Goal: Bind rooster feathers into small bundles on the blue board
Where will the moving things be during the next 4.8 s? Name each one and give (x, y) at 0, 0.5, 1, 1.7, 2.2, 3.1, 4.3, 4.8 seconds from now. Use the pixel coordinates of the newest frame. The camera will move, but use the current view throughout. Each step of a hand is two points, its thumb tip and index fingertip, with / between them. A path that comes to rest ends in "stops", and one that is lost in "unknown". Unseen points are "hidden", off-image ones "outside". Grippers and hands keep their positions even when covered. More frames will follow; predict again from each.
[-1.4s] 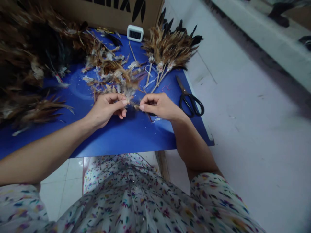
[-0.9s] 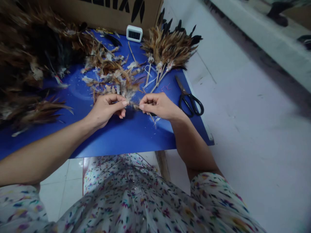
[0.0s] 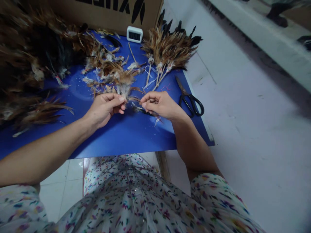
small bundle of brown rooster feathers: (125, 87) (129, 91) (129, 91) (129, 93) (130, 94) (132, 94) (138, 100) (135, 96)
left hand: (127, 100)/(124, 102) (133, 105)/(128, 108) (133, 106)/(130, 109) (134, 108)/(131, 113) (135, 110)/(132, 114) (134, 107)/(131, 110) (136, 114)/(130, 118) (131, 105)/(125, 106)
right hand: (141, 106)/(141, 106) (130, 106)/(133, 106) (136, 97)/(139, 99) (134, 100)/(138, 101) (133, 105)/(140, 104) (133, 106)/(137, 101) (130, 112)/(135, 113) (134, 106)/(135, 103)

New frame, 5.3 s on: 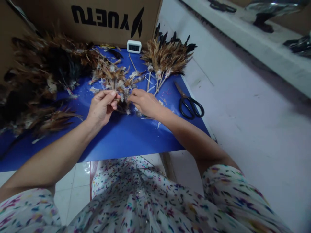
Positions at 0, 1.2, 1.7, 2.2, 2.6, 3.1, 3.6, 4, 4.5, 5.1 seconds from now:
small bundle of brown rooster feathers: (119, 87) (135, 97) (138, 103) (128, 94) (133, 98) (131, 94) (133, 93) (133, 94) (134, 95) (129, 92)
left hand: (119, 91)/(114, 95) (132, 106)/(127, 107) (132, 108)/(129, 108) (127, 103)/(124, 104) (132, 107)/(129, 108) (130, 106)/(128, 106) (133, 106)/(129, 108) stops
right hand: (134, 101)/(127, 103) (141, 105)/(142, 106) (138, 107)/(140, 108) (144, 89)/(142, 98) (132, 105)/(133, 103) (131, 103)/(135, 101) (134, 98)/(138, 103) (135, 98)/(136, 100) (135, 101)/(134, 100) (142, 93)/(138, 94)

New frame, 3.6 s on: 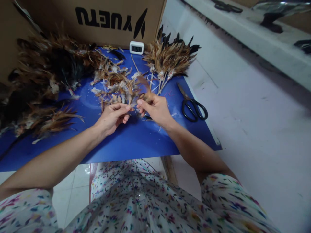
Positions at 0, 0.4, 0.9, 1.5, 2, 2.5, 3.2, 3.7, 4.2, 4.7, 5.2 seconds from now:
small bundle of brown rooster feathers: (134, 94) (134, 95) (135, 97) (130, 93) (134, 99) (137, 104) (138, 103) (133, 92) (106, 70) (107, 74) (115, 76)
left hand: (134, 108)/(130, 109) (135, 108)/(131, 111) (135, 109)/(131, 112) (134, 108)/(130, 111) (136, 111)/(132, 116) (136, 113)/(132, 118) (136, 113)/(132, 118) (133, 108)/(128, 111) (111, 85)/(108, 91) (113, 85)/(110, 93) (117, 89)/(113, 94)
right hand: (135, 100)/(139, 105) (136, 99)/(137, 101) (136, 103)/(135, 101) (143, 95)/(139, 95) (137, 107)/(136, 104) (136, 109)/(136, 105) (136, 110)/(139, 102) (137, 105)/(140, 95) (123, 116)/(130, 114) (135, 105)/(135, 109) (141, 101)/(143, 100)

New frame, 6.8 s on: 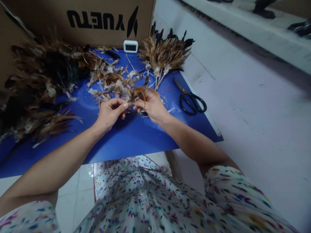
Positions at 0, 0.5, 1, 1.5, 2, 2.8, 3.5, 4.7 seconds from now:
small bundle of brown rooster feathers: (136, 96) (133, 96) (130, 96) (131, 96) (131, 96) (132, 96) (103, 71) (114, 78)
slender brown feather: hidden hidden hidden hidden hidden hidden (118, 111) (138, 83)
left hand: (132, 104)/(127, 106) (128, 103)/(125, 107) (124, 103)/(123, 107) (125, 104)/(124, 108) (124, 103)/(124, 108) (124, 103)/(124, 107) (107, 84)/(106, 92) (116, 92)/(112, 97)
right hand: (128, 99)/(133, 99) (126, 97)/(132, 100) (126, 98)/(130, 97) (124, 99)/(132, 104) (124, 100)/(131, 104) (124, 99)/(131, 107) (126, 114)/(127, 115) (138, 93)/(141, 93)

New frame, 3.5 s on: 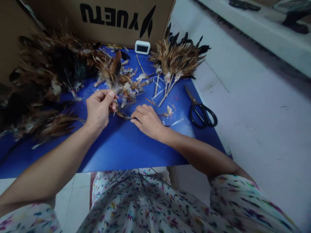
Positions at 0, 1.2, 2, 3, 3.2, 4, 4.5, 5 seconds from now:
small bundle of brown rooster feathers: (114, 74) (124, 83) (144, 108) (144, 107) (143, 109) (143, 109) (140, 101) (139, 97)
slender brown feather: (124, 116) (149, 91) (151, 91) (152, 91) (151, 92) (151, 92) hidden hidden
left hand: (116, 88)/(114, 96) (126, 98)/(120, 102) (140, 115)/(134, 118) (138, 114)/(132, 117) (138, 114)/(131, 118) (138, 114)/(132, 118) (137, 110)/(131, 115) (138, 110)/(132, 114)
right hand: (132, 120)/(132, 120) (147, 100)/(151, 101) (140, 108)/(145, 108) (139, 112)/(144, 110) (138, 112)/(143, 111) (136, 115)/(141, 113) (133, 112)/(139, 111) (130, 107)/(138, 111)

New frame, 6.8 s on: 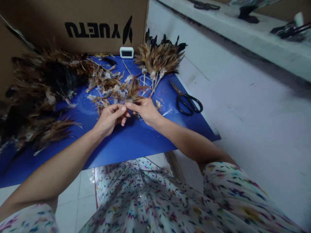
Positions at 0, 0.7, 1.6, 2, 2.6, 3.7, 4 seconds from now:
small bundle of brown rooster feathers: (131, 93) (131, 93) (131, 93) (132, 94) (128, 95) (89, 74) (89, 76)
left hand: (129, 108)/(127, 111) (129, 109)/(126, 111) (129, 109)/(127, 114) (130, 110)/(126, 114) (128, 108)/(125, 109) (101, 88)/(98, 94) (97, 89)/(98, 93)
right hand: (124, 104)/(128, 108) (124, 105)/(128, 110) (124, 104)/(128, 112) (125, 107)/(128, 111) (123, 108)/(127, 108) (128, 109)/(125, 110) (115, 113)/(113, 111)

